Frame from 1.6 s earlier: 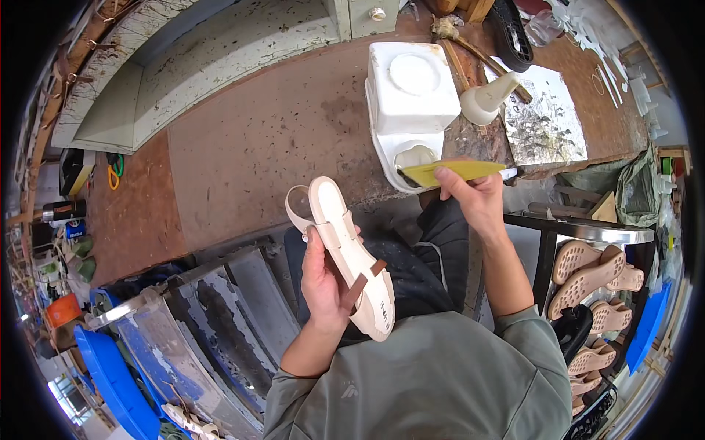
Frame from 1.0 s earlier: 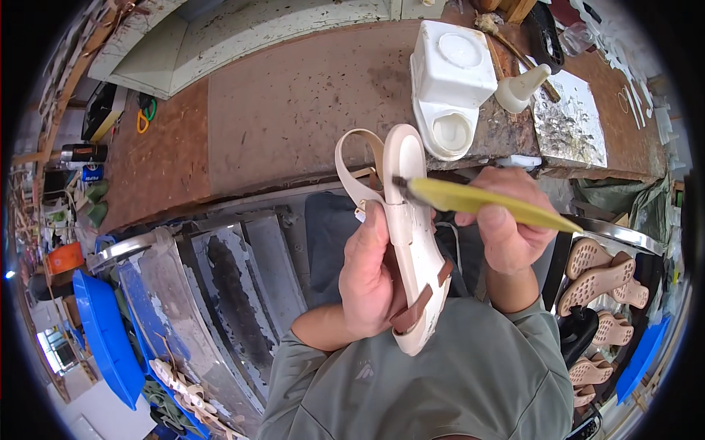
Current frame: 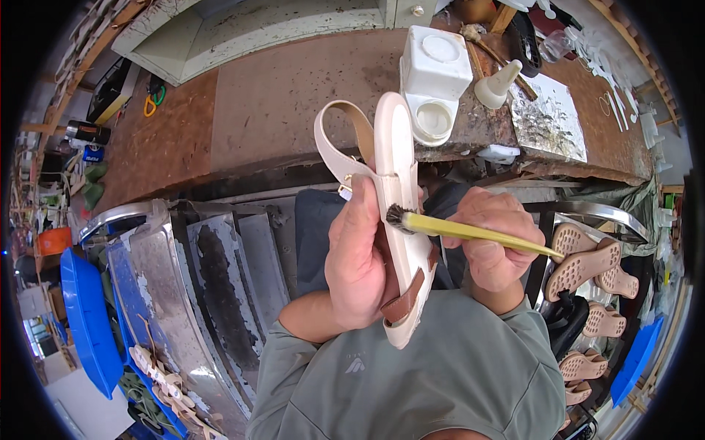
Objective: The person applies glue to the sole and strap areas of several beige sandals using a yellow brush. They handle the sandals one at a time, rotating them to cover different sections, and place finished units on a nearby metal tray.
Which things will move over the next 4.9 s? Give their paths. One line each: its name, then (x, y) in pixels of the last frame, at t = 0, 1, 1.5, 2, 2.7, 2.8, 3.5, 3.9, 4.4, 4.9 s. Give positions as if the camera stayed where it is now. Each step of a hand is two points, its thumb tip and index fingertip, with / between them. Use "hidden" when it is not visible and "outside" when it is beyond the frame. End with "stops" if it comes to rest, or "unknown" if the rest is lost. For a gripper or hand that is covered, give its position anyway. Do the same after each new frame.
yellow glue brush: (474, 232) (494, 296) (504, 279) (500, 292) (496, 251) (496, 256) (483, 192) (450, 206) (539, 222) (493, 318)
beige sandal with black numbers on sole: (401, 220) (413, 237) (411, 239) (412, 236) (406, 228) (403, 230) (296, 176) (298, 150) (305, 288) (294, 273)
left hand: (339, 177)/(414, 177) (367, 192)/(421, 175) (363, 197)/(410, 172) (364, 197)/(414, 170) (358, 196)/(401, 162) (351, 195)/(397, 158) (214, 167)/(251, 102) (246, 219)/(276, 137) (391, 315)/(400, 301) (395, 303)/(400, 275)
right hand: (468, 241)/(468, 223) (483, 307)/(487, 287) (495, 292)/(497, 272) (493, 303)/(495, 283) (485, 259)/(491, 239) (486, 263)/(492, 247) (490, 172)/(472, 167) (433, 180)/(428, 196) (568, 193)/(529, 204) (479, 352)/(486, 324)

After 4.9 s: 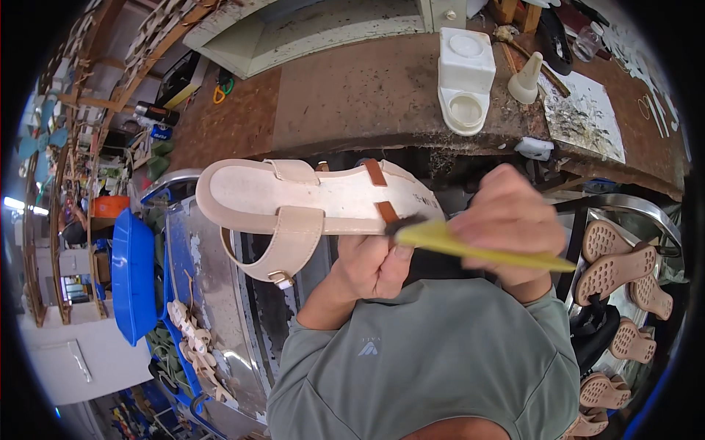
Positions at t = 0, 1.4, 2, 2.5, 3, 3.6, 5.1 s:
yellow glue brush: (479, 247) (493, 114) (457, 176) (457, 260) (455, 203) (468, 161) (452, 234)
beige sandal with black numbers on sole: (319, 201) (372, 127) (379, 150) (363, 177) (348, 171) (339, 161) (300, 162)
left hand: (402, 242)/(408, 218) (364, 141)/(375, 121) (369, 198)/(397, 194) (347, 223)/(381, 183) (367, 247)/(368, 250) (391, 244)/(385, 241) (324, 198)/(313, 142)
right hand: (467, 286)/(471, 251) (487, 111)/(485, 112) (445, 186)/(450, 166) (446, 270)/(454, 250) (447, 214)/(444, 194) (457, 181)/(453, 156) (442, 254)/(447, 226)

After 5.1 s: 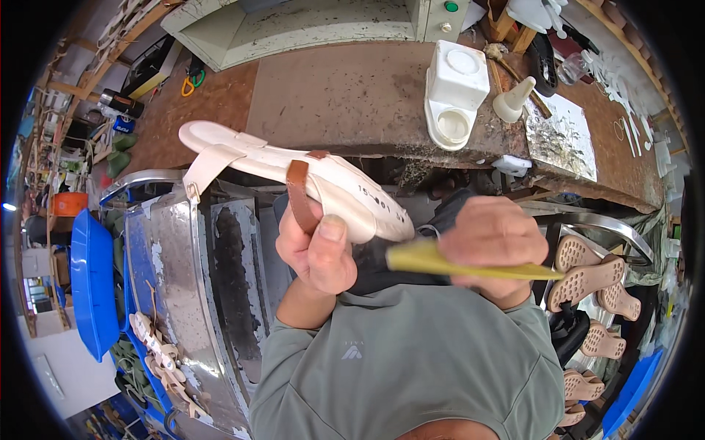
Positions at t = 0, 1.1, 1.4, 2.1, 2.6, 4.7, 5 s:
yellow glue brush: (468, 265) (456, 168) (452, 182) (449, 287) (486, 280) (471, 276) (485, 174)
beige sandal with black numbers on sole: (300, 178) (357, 173) (349, 185) (363, 206) (381, 202) (356, 200) (311, 187)
left hand: (332, 224)/(312, 154) (238, 224)/(264, 177) (359, 231)/(352, 208) (390, 252)/(386, 213) (367, 242)/(363, 204) (370, 217)/(371, 193) (271, 223)/(254, 200)
right hand: (458, 284)/(463, 257) (447, 123)/(435, 131) (445, 143)/(433, 160) (439, 288)/(439, 272) (471, 302)/(468, 271) (468, 311)/(467, 286) (475, 154)/(460, 161)

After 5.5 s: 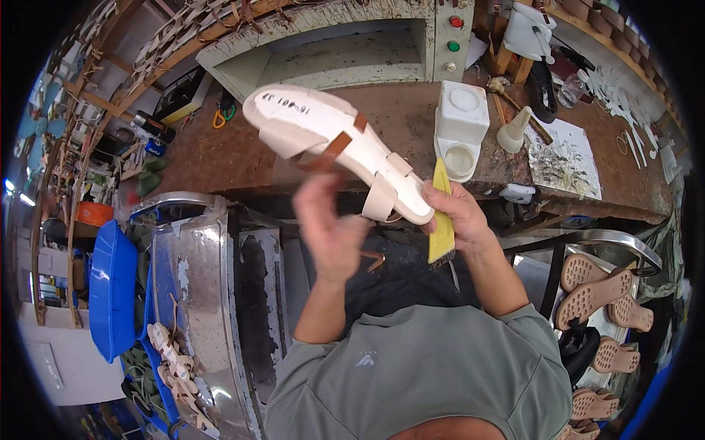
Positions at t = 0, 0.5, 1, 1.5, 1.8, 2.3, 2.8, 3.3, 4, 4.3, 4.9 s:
yellow glue brush: (442, 214) (437, 217) (480, 168) (481, 166) (487, 168) (462, 200) (472, 242) (470, 265) (476, 249) (481, 287) (470, 238)
beige sandal with black numbers on sole: (342, 148) (352, 156) (380, 175) (397, 179) (407, 172) (403, 186) (396, 194) (387, 192) (381, 188) (379, 185) (376, 194)
left hand: (362, 211)/(323, 171) (383, 196)/(399, 183) (383, 202)/(392, 208) (399, 207)/(411, 218) (408, 205)/(422, 221) (410, 237)/(421, 253) (405, 260)/(412, 270) (395, 261)/(400, 268) (393, 260)/(398, 265) (392, 257)/(398, 262) (394, 272)/(399, 273)
right hand: (427, 187)/(420, 203) (423, 193)/(415, 207) (474, 170)/(473, 164) (474, 164)/(473, 167) (483, 168)/(480, 162) (454, 208)/(459, 192) (468, 248)/(470, 234) (461, 271)/(464, 255) (469, 259)/(470, 244) (472, 295)/(472, 281) (459, 248)/(462, 231)

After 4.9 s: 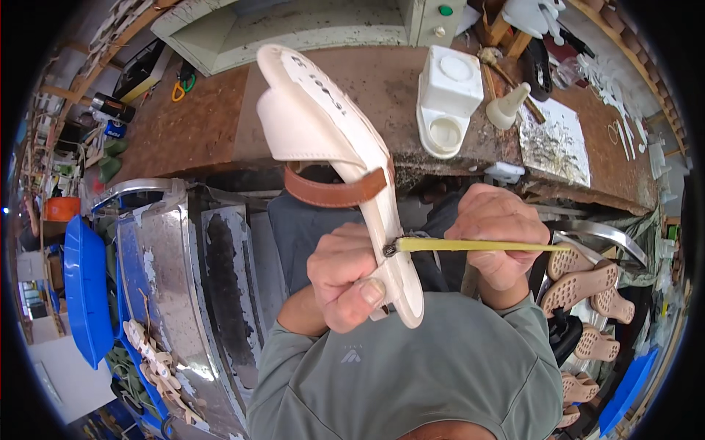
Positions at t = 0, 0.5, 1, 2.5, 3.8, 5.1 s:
yellow glue brush: (476, 245) (472, 222) (492, 228) (380, 189) (551, 68) (404, 105)
beige sandal with black numbers on sole: (358, 181) (359, 184) (370, 187) (330, 152) hidden hidden
left hand: (381, 283)/(385, 278) (383, 288)/(379, 286) (387, 284)/(388, 285) (313, 165)/(323, 160) unknown
right hand: (462, 256)/(467, 235) (451, 228)/(468, 208) (468, 243)/(490, 213) (363, 162)/(359, 173) (535, 36)/(527, 54) (402, 83)/(387, 91)

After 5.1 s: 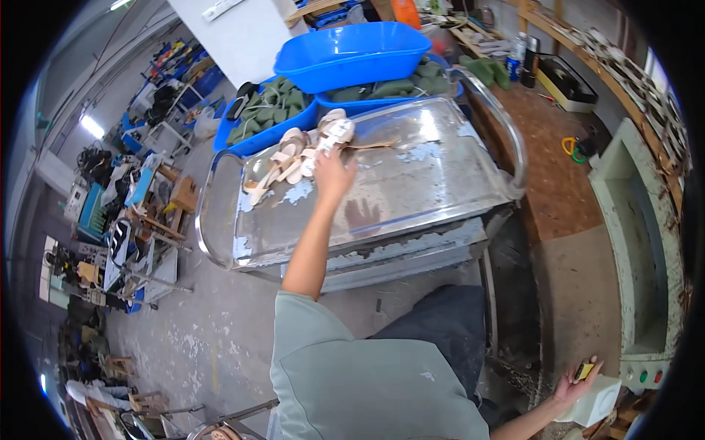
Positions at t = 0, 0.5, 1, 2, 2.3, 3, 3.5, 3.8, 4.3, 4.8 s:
yellow glue brush: (584, 372) (567, 356) (560, 346) (548, 413) (544, 436) (562, 439) (568, 371) (562, 388) (561, 373) (557, 427)
beige sandal with blue-printed sole: (335, 132) (332, 147) (380, 175) (577, 218) (587, 281) (610, 299) (489, 405) (500, 417) (511, 408) (543, 388)
bunch of two beige sandals: (295, 156) (286, 154) (339, 159) (613, 173) (604, 247) (596, 259) stops
left hand: (353, 161)/(335, 149) (323, 124)/(301, 127) (386, 150)/(371, 141) (614, 190)/(585, 172) (613, 257)/(608, 239) (612, 270)/(611, 268) (537, 377)/(535, 381) (490, 379)/(499, 373) (523, 379)/(520, 400) (551, 362)/(550, 376)
right hand: (598, 365)/(594, 357) (586, 349)/(579, 341) (580, 337)/(571, 331) (568, 411)/(559, 404) (560, 435)/(555, 428) outside/(572, 433) (561, 369)/(582, 361) (554, 384)/(577, 378) (550, 377)/(575, 369) (558, 422)/(560, 420)

